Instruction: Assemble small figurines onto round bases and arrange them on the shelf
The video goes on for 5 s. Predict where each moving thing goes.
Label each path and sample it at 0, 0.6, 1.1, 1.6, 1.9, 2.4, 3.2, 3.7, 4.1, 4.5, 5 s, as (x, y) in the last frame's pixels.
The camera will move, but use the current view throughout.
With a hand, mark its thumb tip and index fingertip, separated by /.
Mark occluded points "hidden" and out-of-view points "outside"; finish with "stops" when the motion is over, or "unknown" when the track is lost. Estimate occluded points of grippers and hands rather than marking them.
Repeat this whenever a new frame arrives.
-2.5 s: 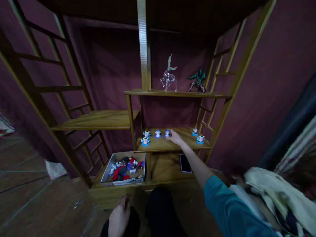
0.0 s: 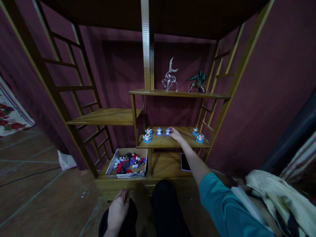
small white and purple figurine: hidden hidden hidden (133, 167) (133, 167) (130, 162) (114, 159) (116, 158) (116, 157) (118, 158) (122, 160)
left hand: (128, 195)/(131, 191) (118, 183)/(118, 182) (116, 167)/(114, 164) (114, 162)/(113, 160) (116, 162)/(115, 159) (126, 160)/(126, 159) (113, 160)/(113, 160) (115, 159)/(115, 159) (115, 159)/(115, 159) (118, 159)/(118, 158) (121, 160)/(121, 159)
right hand: (170, 135)/(168, 128) (175, 132)/(174, 127) (144, 169)/(137, 170) (136, 165)/(132, 164) (136, 169)/(134, 165) (130, 165)/(129, 162) (136, 161)/(136, 157) (140, 159)/(137, 158) (141, 163)/(140, 162) (138, 162)/(136, 162) (139, 164)/(136, 163)

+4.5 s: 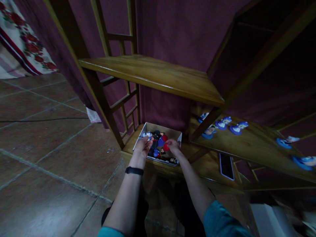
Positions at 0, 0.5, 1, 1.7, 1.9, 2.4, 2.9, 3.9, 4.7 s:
small white and purple figurine: (149, 136) (153, 139) (151, 139) (158, 137) (161, 138) (168, 140) stops
left hand: (149, 137)/(148, 136) (152, 139)/(152, 138) (151, 139)/(151, 138) (161, 140)/(159, 138) (164, 143)/(162, 141) (166, 148)/(165, 139) (165, 146)/(163, 139) (165, 141)/(163, 139) (165, 142)/(162, 139)
right hand: (168, 145)/(165, 143) (170, 148)/(166, 145) (172, 147)/(170, 144) (165, 147)/(162, 144) (169, 145)/(167, 141) (168, 139)/(168, 137) (168, 142)/(167, 137) stops

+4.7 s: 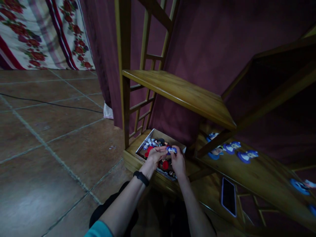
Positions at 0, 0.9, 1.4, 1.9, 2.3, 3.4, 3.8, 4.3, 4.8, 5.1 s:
small white and purple figurine: (173, 150) (168, 148) (167, 147) (167, 148) (167, 145) (168, 148) (164, 147) (164, 165) (176, 189) (176, 189)
round purple base: (169, 151) (166, 150) (166, 152) (165, 152) (165, 145) (166, 146) (163, 149) (165, 170) (174, 198) (175, 196)
left hand: (169, 152)/(167, 148) (165, 151)/(164, 149) (164, 151)/(163, 149) (164, 153)/(162, 151) (165, 147)/(161, 144) (166, 149)/(165, 146) (162, 150)/(160, 147) (162, 170)/(160, 167) (175, 198)/(172, 192) (178, 210)/(174, 195)
right hand: (172, 152)/(172, 147) (169, 152)/(172, 144) (167, 151)/(166, 148) (166, 153)/(166, 152) (167, 151)/(170, 144) (167, 151)/(167, 145) (170, 153)/(170, 147) (177, 177)/(174, 168) (178, 200)/(174, 188) (178, 201)/(174, 190)

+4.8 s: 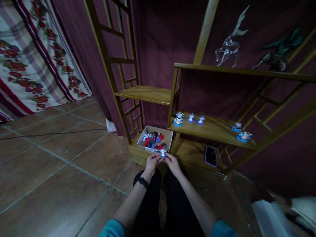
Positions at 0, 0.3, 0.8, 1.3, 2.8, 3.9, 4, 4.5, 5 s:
left hand: (162, 155)/(161, 154) (165, 160)/(163, 155) (165, 160)/(162, 156) (163, 161)/(161, 158) (163, 160)/(160, 157) (165, 161)/(162, 156) (165, 161)/(162, 156) (164, 161)/(162, 156) (162, 162)/(162, 157)
right hand: (165, 158)/(163, 153) (167, 159)/(163, 155) (166, 162)/(163, 154) (165, 164)/(163, 156) (165, 163)/(162, 156) (164, 156)/(163, 155) (164, 156)/(163, 155) (164, 156)/(164, 152) (163, 159)/(162, 154)

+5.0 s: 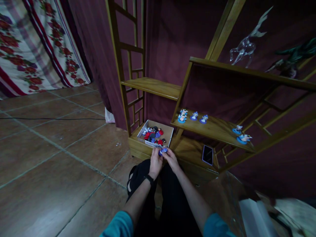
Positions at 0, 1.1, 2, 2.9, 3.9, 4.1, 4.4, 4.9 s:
round purple base: (161, 152) (164, 152) (164, 151) (165, 151) (165, 151) (166, 150) (167, 153) (168, 154)
left hand: (163, 156)/(163, 151) (166, 154)/(163, 150) (166, 156)/(164, 148) (167, 156)/(165, 149) (165, 153)/(164, 148) (166, 152)/(165, 149) (165, 151)/(166, 152) (166, 152)/(170, 156)
right hand: (164, 153)/(163, 149) (167, 150)/(166, 152) (165, 151)/(166, 148) (167, 152)/(168, 147) (169, 151)/(168, 148) (170, 151)/(168, 149) (172, 152)/(170, 150) (172, 154)/(171, 152)

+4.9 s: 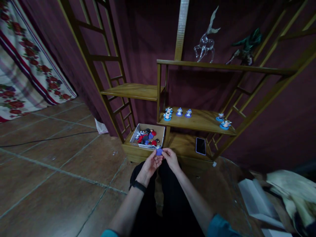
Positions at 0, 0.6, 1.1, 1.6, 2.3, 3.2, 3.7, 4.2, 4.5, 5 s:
small white and purple figurine: (159, 150) (162, 150) (164, 152) (165, 152) (164, 150) (163, 152) (159, 150) stops
round purple base: (159, 153) (161, 154) (163, 154) (165, 154) (164, 154) (163, 153) (159, 153) stops
left hand: (157, 151)/(161, 154) (163, 157)/(159, 151) (163, 156)/(159, 152) (164, 156)/(162, 153) (163, 155)/(161, 152) (162, 158)/(163, 150) (162, 157)/(160, 149) stops
right hand: (162, 152)/(162, 151) (165, 153)/(163, 151) (168, 154)/(166, 150) (169, 155)/(168, 150) (166, 156)/(166, 151) (163, 157)/(162, 151) stops

